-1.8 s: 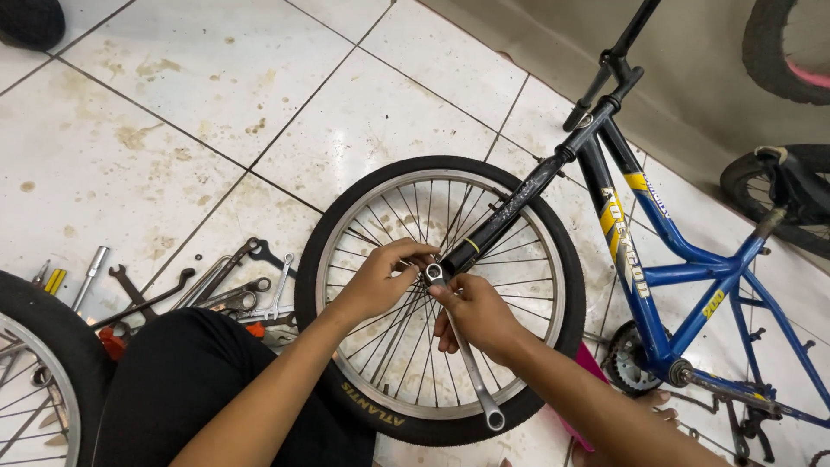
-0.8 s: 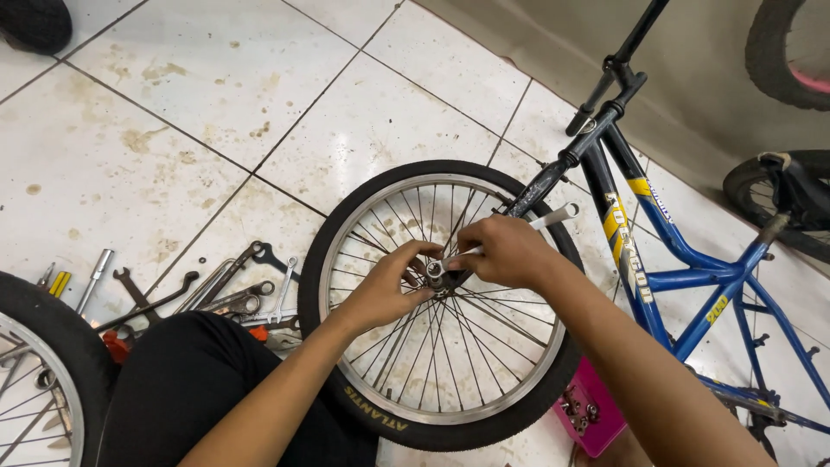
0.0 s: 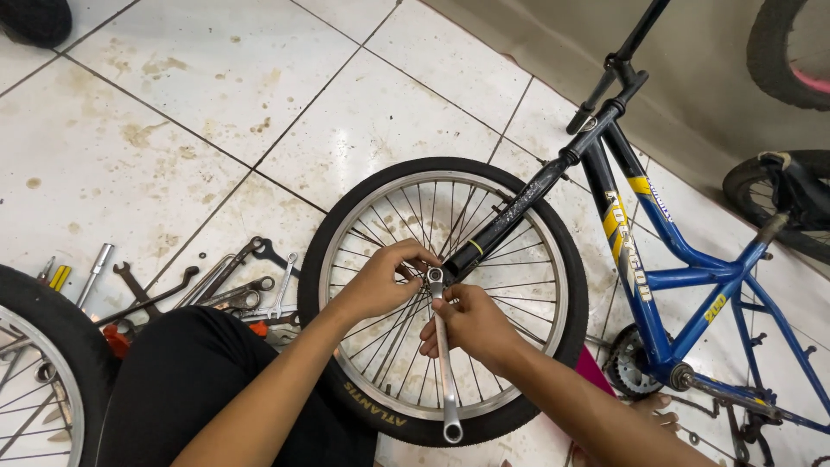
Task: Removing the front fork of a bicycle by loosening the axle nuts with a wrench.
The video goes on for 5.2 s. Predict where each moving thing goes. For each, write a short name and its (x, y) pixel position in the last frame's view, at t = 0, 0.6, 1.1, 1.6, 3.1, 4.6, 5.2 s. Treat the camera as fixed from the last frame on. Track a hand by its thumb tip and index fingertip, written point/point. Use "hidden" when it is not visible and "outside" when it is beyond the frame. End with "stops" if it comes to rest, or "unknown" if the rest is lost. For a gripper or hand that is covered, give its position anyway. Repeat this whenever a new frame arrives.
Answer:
silver double-ended ring wrench: (444, 353) (408, 346) (510, 296) (511, 288) (511, 262) (485, 337) (514, 269)
right hand: (437, 298)/(436, 306) (422, 297)/(414, 300) (466, 283)/(469, 298) (479, 271)/(477, 283) (470, 261)/(476, 271) (450, 292)/(449, 314) (468, 256)/(476, 274)

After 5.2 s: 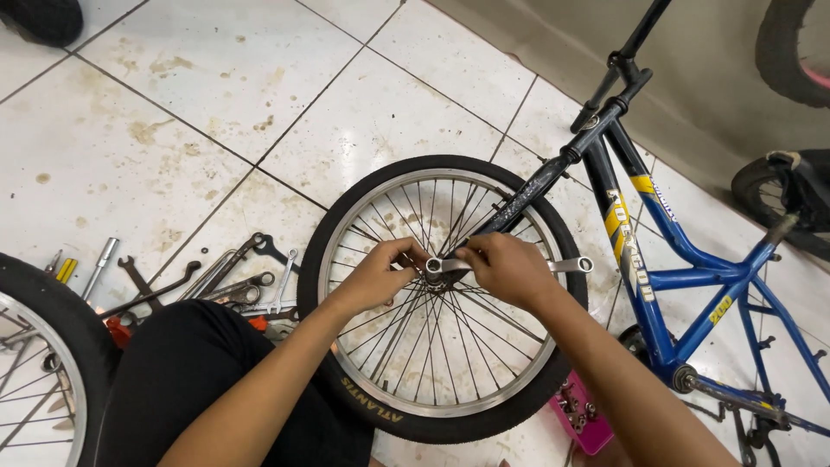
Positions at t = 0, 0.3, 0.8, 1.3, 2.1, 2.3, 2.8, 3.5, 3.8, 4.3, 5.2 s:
silver double-ended ring wrench: (510, 266) (469, 321) (424, 348) (459, 343) (510, 262) (487, 288) (457, 346) (495, 306) (503, 270) (475, 336) (441, 350)
left hand: (410, 278)/(424, 271) (411, 270)/(426, 258) (407, 272)/(428, 260) (407, 274)/(428, 264) (423, 293)/(437, 256) (422, 293)/(437, 254) (420, 295)/(437, 255) (413, 289)/(428, 266) (414, 282)/(423, 264) (412, 287)/(433, 255) (416, 293)/(436, 261)
right hand: (464, 252)/(472, 270) (446, 279)/(442, 296) (425, 300)/(419, 313) (437, 295)/(433, 312) (465, 259)/(468, 265) (458, 256)/(453, 278) (442, 292)/(437, 312) (458, 278)/(459, 299) (463, 265)/(466, 275) (452, 283)/(453, 279) (438, 297)/(439, 287)

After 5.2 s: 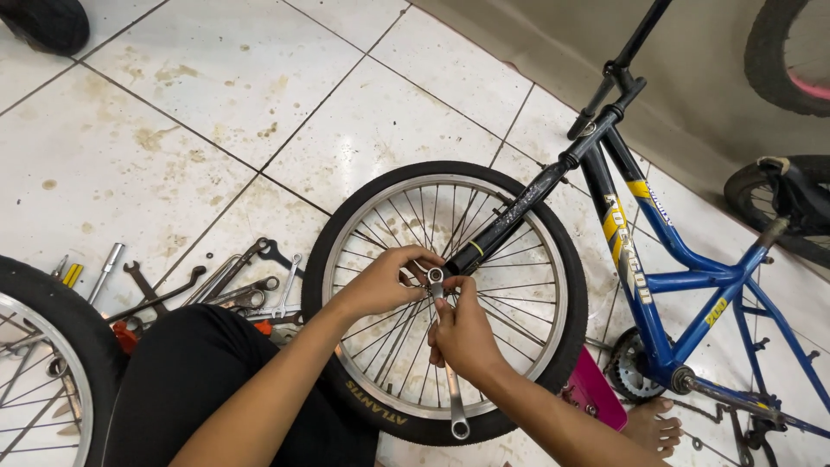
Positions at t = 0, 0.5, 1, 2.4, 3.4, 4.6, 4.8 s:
silver double-ended ring wrench: (447, 353) (434, 351) (509, 283) (433, 351) (501, 260) (453, 351) (498, 315)
left hand: (422, 297)/(441, 265) (423, 282)/(443, 269) (437, 296)/(433, 274) (408, 273)/(429, 273) (415, 274)/(427, 256) (411, 277)/(433, 267) (410, 279)/(426, 271)
right hand: (444, 300)/(445, 290) (436, 302)/(431, 296) (472, 276)/(477, 280) (429, 299)/(420, 308) (464, 243)/(465, 259) (439, 296)/(434, 311) (459, 284)/(460, 301)

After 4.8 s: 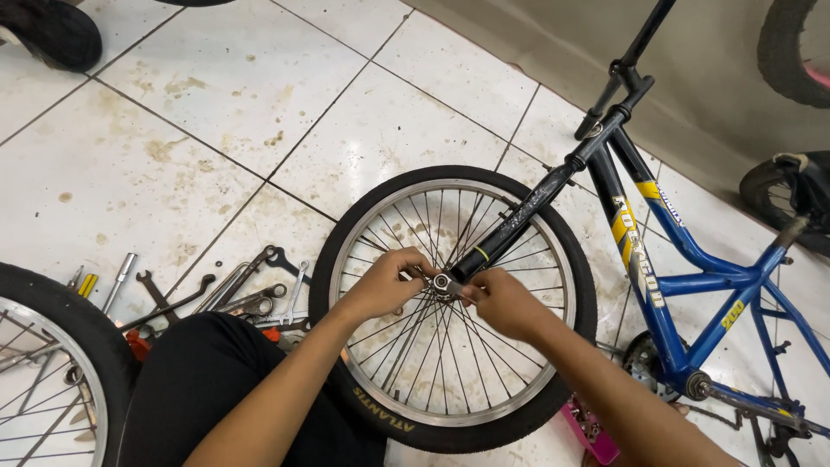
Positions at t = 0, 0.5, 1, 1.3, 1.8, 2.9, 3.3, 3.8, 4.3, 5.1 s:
silver double-ended ring wrench: (506, 322) (528, 256) (515, 333) (511, 337) (509, 344) (506, 345) (505, 347) (503, 351) (475, 336) (297, 249)
small axle nut: (441, 282) (438, 282) (438, 282) (438, 282) (439, 282) (440, 281) (439, 280) (436, 278) (391, 247) hidden
left hand: (417, 286)/(432, 277) (434, 294)/(448, 273) (432, 304)/(445, 265) (441, 311)/(449, 251) (429, 304)/(446, 278) (416, 275)/(427, 281) (438, 292)/(446, 271) (437, 291)/(438, 276) (396, 262)/(393, 249) (177, 232)/(195, 236)
right hand: (467, 290)/(467, 307) (485, 247)/(486, 261) (491, 300)/(478, 320) (482, 307)/(471, 327) (478, 311)/(470, 334) (476, 311)/(468, 334) (475, 312)/(468, 335) (473, 314)/(466, 337) (456, 304)/(444, 313) (286, 236)/(292, 228)

